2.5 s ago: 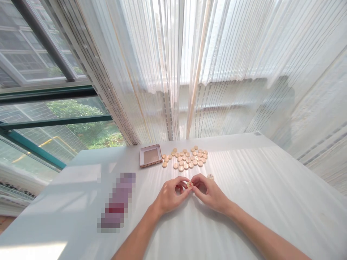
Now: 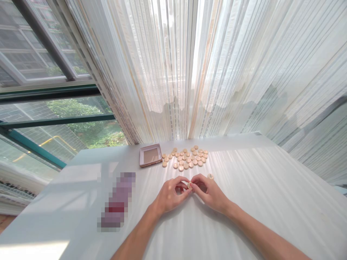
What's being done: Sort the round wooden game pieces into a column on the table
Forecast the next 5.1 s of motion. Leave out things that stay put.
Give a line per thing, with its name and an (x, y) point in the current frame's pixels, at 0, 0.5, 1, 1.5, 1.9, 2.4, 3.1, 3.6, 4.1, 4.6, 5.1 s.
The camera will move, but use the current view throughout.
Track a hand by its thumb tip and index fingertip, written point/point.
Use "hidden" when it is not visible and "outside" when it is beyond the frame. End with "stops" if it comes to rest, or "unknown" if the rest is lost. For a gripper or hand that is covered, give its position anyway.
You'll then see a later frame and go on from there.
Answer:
left hand: (192, 190)/(191, 184) (191, 190)/(190, 182) (189, 186)/(188, 185) (188, 185)/(189, 183) (189, 189)/(189, 182) (190, 190)/(191, 186) (191, 190)/(190, 183) (189, 186)/(189, 183) (187, 183)/(188, 185) (189, 189)/(188, 181) (190, 190)/(190, 183)

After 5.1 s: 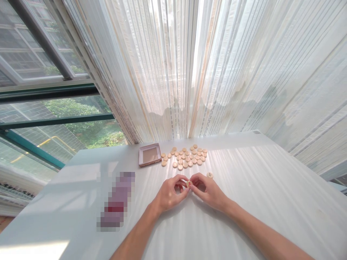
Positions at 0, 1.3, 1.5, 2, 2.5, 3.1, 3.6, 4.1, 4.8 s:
round wooden game piece with red character: (189, 184) (202, 177) stops
round wooden game piece with red character: (203, 158) (203, 158) (203, 158) (203, 158) (203, 158) (207, 162) (212, 165) (210, 169) (203, 168)
right hand: (190, 184)/(190, 185) (202, 175)/(201, 177) (204, 176)/(201, 172) (205, 178)/(202, 174) (205, 173)/(201, 164) (211, 166)/(207, 163) (212, 164)/(208, 164) (213, 175)/(204, 178) (209, 172)/(200, 168)

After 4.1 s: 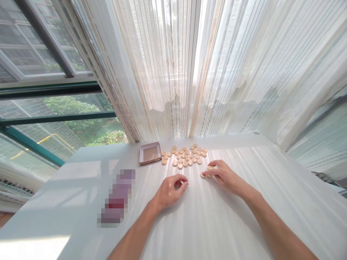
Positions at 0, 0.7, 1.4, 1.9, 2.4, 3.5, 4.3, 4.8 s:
round wooden game piece with red character: (210, 168) (203, 166) (189, 182) (188, 183) (189, 180) (190, 184) stops
left hand: (186, 183)/(188, 184) (186, 183)/(188, 184) (189, 184)/(189, 182) (188, 182)/(188, 182) (187, 183)/(188, 179) (188, 182)/(188, 182) (187, 183)/(189, 180) (191, 189)/(191, 184)
right hand: (213, 174)/(204, 176) (209, 171)/(200, 166) (191, 182)/(188, 182) (191, 182)/(187, 182) (190, 182)/(189, 181) (188, 188)/(189, 186) (190, 184)/(189, 183) (190, 182)/(192, 185)

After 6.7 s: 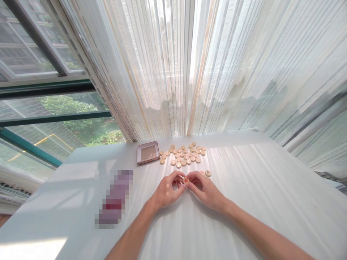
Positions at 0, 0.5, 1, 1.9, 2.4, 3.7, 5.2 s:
round wooden game piece with red character: (186, 181) (187, 184) (187, 182) (185, 183) (185, 182) (190, 179) (206, 163)
left hand: (187, 185)/(187, 179) (190, 187)/(189, 184) (189, 185)/(187, 180) (184, 181)/(185, 181) (186, 187)/(186, 179) (186, 183)/(186, 181) (204, 193)/(204, 172)
right hand: (188, 183)/(186, 182) (188, 182)/(190, 184) (188, 183)/(187, 182) (187, 184)/(185, 184) (188, 184)/(186, 183) (192, 179)/(187, 176) (206, 159)/(205, 161)

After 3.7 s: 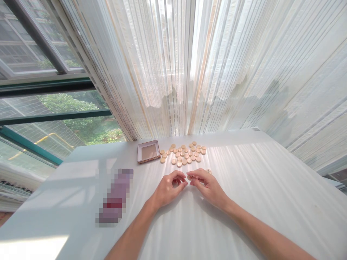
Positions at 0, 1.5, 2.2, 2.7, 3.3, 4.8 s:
round wooden game piece with red character: (190, 178) (207, 163) (206, 163) (200, 166) stops
left hand: (186, 182)/(186, 179) (204, 191)/(205, 171) (199, 190)/(204, 172) (200, 190)/(204, 172) (198, 188)/(203, 174) (185, 168)/(187, 160)
right hand: (193, 178)/(187, 175) (207, 158)/(206, 160) (206, 159)/(206, 162) (201, 162)/(199, 164) (200, 162)/(201, 164) (218, 160)/(211, 155)

